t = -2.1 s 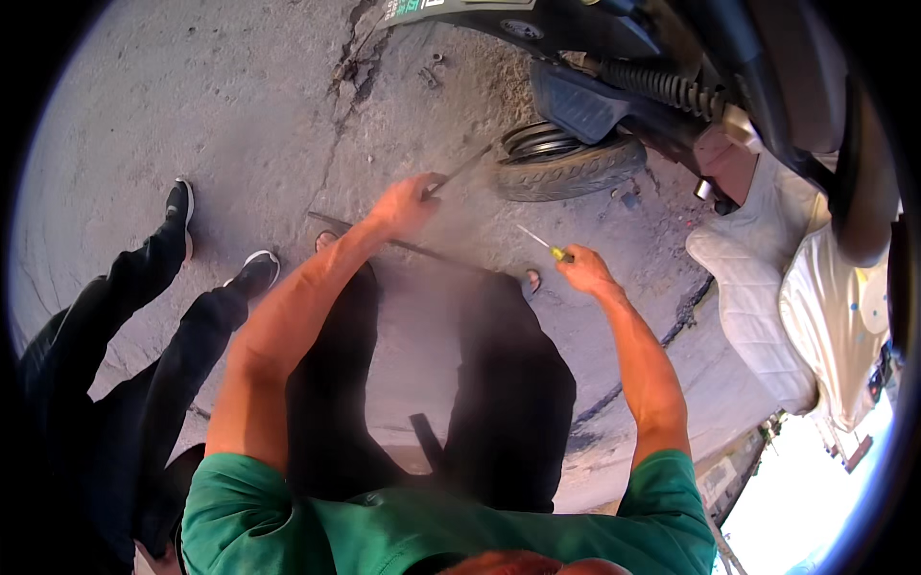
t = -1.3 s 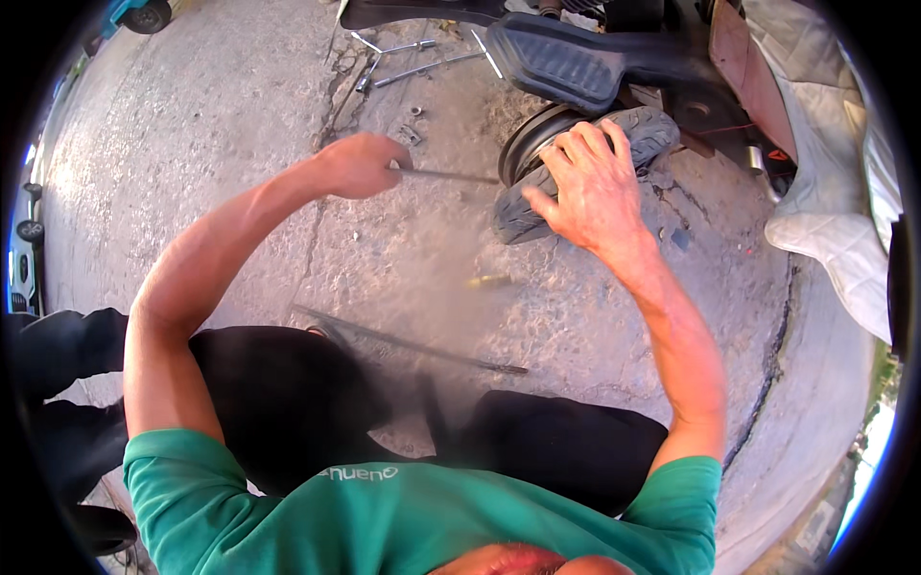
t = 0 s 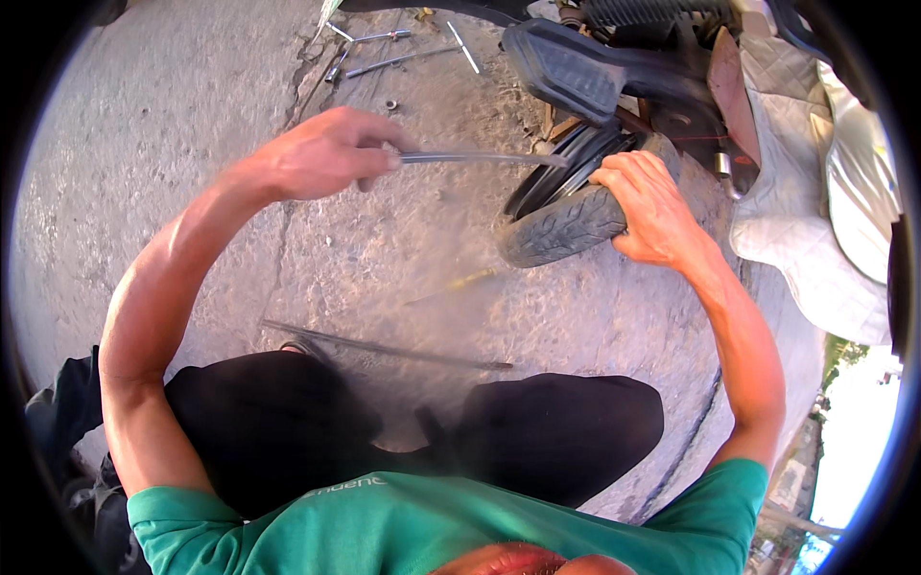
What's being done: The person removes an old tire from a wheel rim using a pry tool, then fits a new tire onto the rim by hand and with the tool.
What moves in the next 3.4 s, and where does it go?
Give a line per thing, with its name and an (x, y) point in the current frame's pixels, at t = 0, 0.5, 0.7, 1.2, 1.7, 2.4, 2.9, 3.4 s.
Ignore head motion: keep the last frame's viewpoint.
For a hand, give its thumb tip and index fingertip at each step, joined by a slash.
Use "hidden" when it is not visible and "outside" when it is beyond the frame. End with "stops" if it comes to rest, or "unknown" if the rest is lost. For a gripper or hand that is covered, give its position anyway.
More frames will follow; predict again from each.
metal tire lever with red band: (460, 157) (483, 156) (494, 155) (552, 125) (556, 134) hidden hidden (596, 210)
worn gray tire: (583, 218) (591, 233) (589, 233) (575, 217) (557, 202) (557, 178) (555, 184) (550, 176)
black wheel rim with hub: (561, 170) (562, 171) (564, 170) (566, 163) (553, 154) (557, 141) (571, 144) (556, 148)
left hand: (386, 160)/(399, 151) (419, 157)/(445, 147) (435, 154)/(457, 147) (513, 85)/(523, 88) (515, 105)/(512, 104) (588, 243)/(537, 183) (639, 235)/(578, 208) (558, 274)/(553, 251)
right hand: (625, 222)/(605, 179) (623, 235)/(607, 177) (623, 236)/(606, 177) (611, 227)/(601, 174) (588, 214)/(583, 167) (579, 199)/(590, 148) (583, 214)/(585, 168) (585, 208)/(587, 162)

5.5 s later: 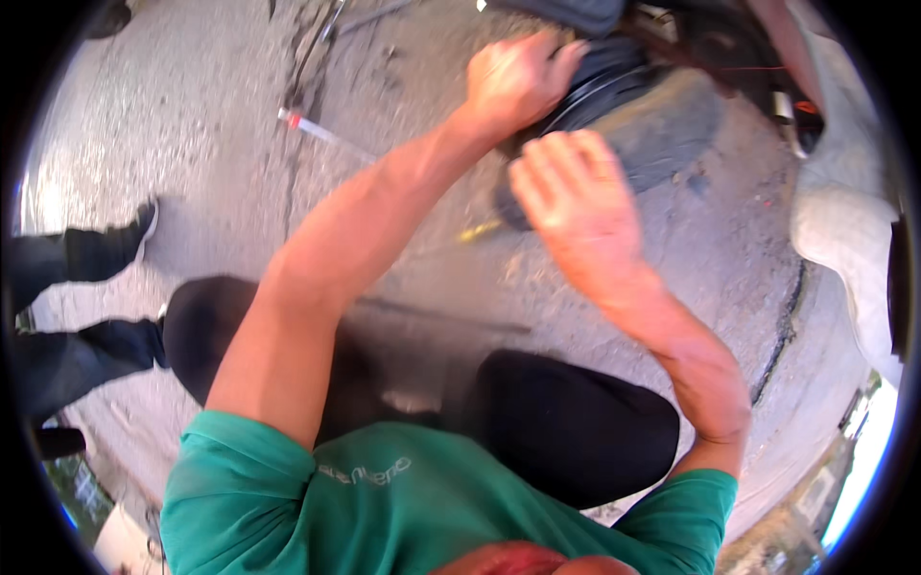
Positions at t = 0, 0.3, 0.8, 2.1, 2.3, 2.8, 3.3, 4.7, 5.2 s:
metal tire lever with red band: (331, 138) (331, 138) (331, 138) (331, 138) (331, 138) (327, 125) (450, 103) (815, 219) (698, 157)
worn gray tire: (633, 147) (629, 160) (629, 171) (647, 208) (614, 230) (593, 225) (621, 225) (639, 206) (655, 206)
black wheel rim with hub: (593, 89) (612, 99) (619, 93) (654, 121) (608, 152) (593, 149) (607, 148) (658, 133) (646, 132)
left hand: (593, 61)/(561, 73) (618, 68)/(590, 67) (635, 121)/(603, 55) (618, 166)/(616, 94) (564, 144)/(556, 90) (365, 151)/(374, 137) (393, 124)/(401, 117) (618, 182)/(620, 159) (646, 111)/(645, 93)
right hand: (543, 204)/(535, 172) (573, 215)/(564, 171) (666, 110)/(670, 104) (665, 214)/(673, 189) (664, 206)/(671, 184) (669, 211)/(670, 184) (678, 217)/(682, 184) (663, 209)/(683, 181) (643, 215)/(702, 142)

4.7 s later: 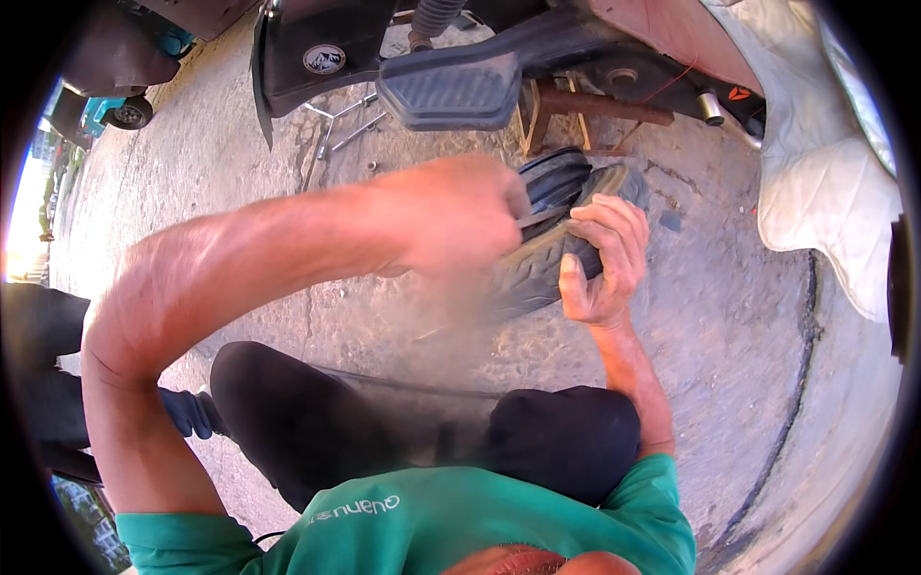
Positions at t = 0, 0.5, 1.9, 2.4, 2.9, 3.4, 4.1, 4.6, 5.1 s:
metal tire lever with red band: (532, 220) (496, 222) (613, 294) (504, 410) (561, 125) (522, 163) (652, 348) (727, 339) (599, 445)
worn gray tire: (554, 259) (559, 255) (556, 269) (556, 269) (556, 269) (556, 269) (556, 269) (556, 269) (544, 328)
black wheel rim with hub: (544, 190) (537, 192) (545, 208) (553, 194) (546, 191) (546, 186) (537, 216) (526, 220) (517, 218)
left hand: (489, 249)/(506, 227) (529, 175)/(528, 157) (527, 222)/(546, 182) (535, 213)/(553, 182) (528, 211)/(548, 179) (518, 214)/(541, 175) (496, 215)/(521, 177) (484, 220)/(504, 181) (499, 218)/(484, 160)
right hand: (568, 255)/(582, 223) (547, 267)/(572, 183) (712, 414)/(696, 398) (730, 273)/(707, 252) outside (624, 75)/(597, 74) (718, 349)/(715, 332) (816, 372)/(818, 347) (654, 270)/(633, 294)

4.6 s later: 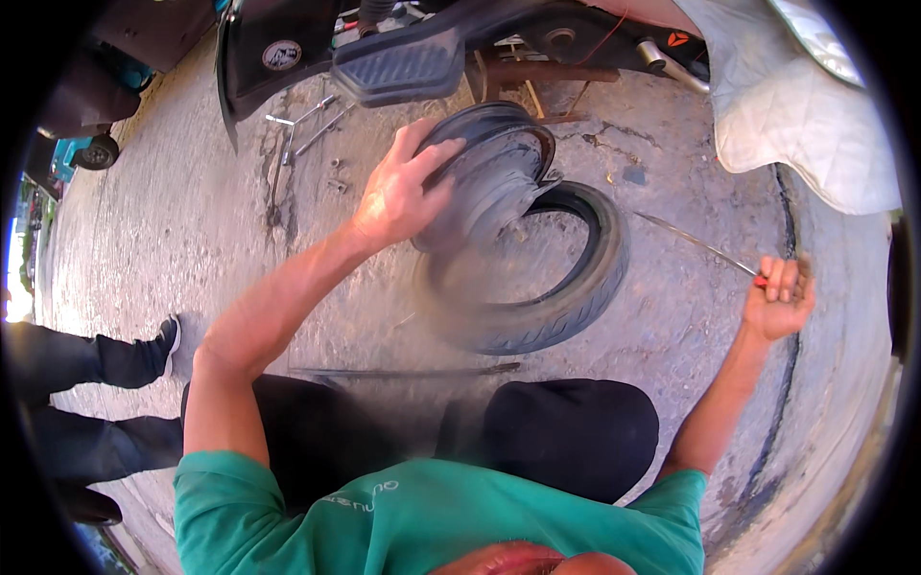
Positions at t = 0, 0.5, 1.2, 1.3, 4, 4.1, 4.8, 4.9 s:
metal tire lever with red band: (705, 247) (616, 288) stops
worn gray tire: (522, 269) (522, 268) (553, 262) (557, 255) (551, 266) stops
black wheel rim with hub: (484, 175) (475, 176) (417, 187) (419, 187) (400, 188) (401, 188) (408, 183) (417, 181)
left hand: (443, 183)/(456, 142) (458, 178)/(436, 127) (400, 177)/(375, 124) (404, 184)/(380, 130) (371, 187)/(378, 164) (367, 185)/(372, 166) (386, 251)/(392, 217) (390, 207)/(392, 168)
right hand: (808, 281)/(802, 254) (620, 211)/(605, 241) (636, 235)/(644, 231) (649, 235)/(660, 232) (425, 169)/(400, 135) (431, 169)/(404, 139) (501, 297)/(494, 294) (505, 289)/(497, 284)

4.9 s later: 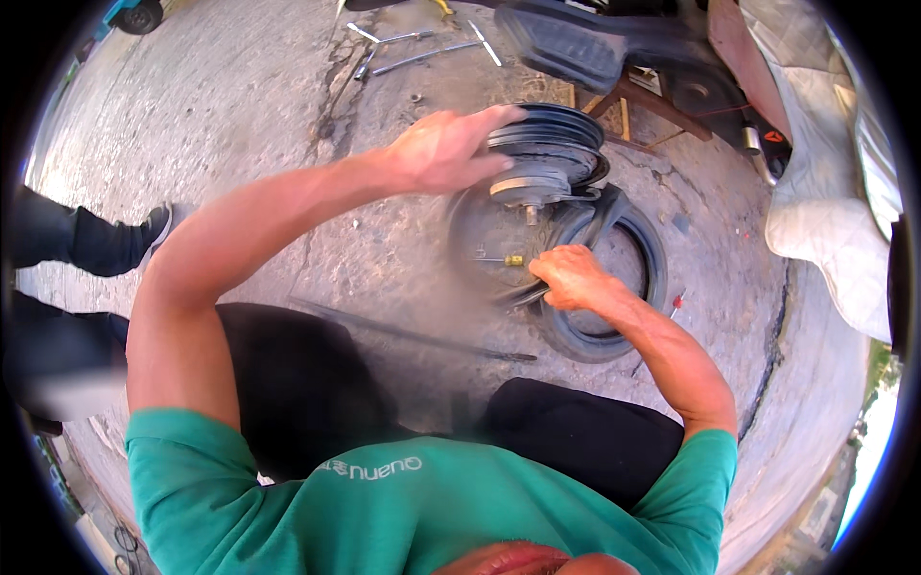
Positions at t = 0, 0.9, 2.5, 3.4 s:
black wheel rim with hub: (535, 155) (536, 154) (457, 120) (469, 115)
black rubber inner tube: (521, 270) (527, 263) (578, 239) (713, 272)
left hand: (504, 170)/(512, 130) (542, 153)/(521, 100) (389, 112)/(396, 67) (401, 107)/(410, 57)
right hand: (555, 284)/(548, 277) (548, 315)/(560, 304) (640, 188)/(644, 184) (633, 230)/(640, 217)

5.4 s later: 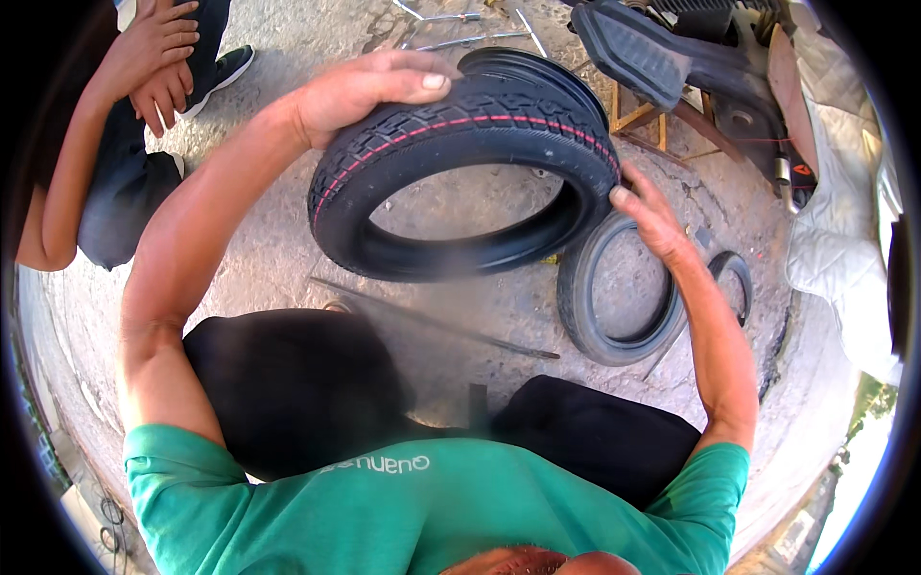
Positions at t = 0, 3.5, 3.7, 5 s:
new black tire with red stripe: (463, 180) (502, 204) (494, 208) (471, 219)
left hand: (442, 79)/(456, 89) (375, 138)/(401, 161) (369, 140)/(397, 163) (364, 73)/(392, 115)
right hand: (618, 186)/(608, 163) (615, 108)/(600, 125) (610, 105)/(600, 118) (630, 114)/(595, 151)

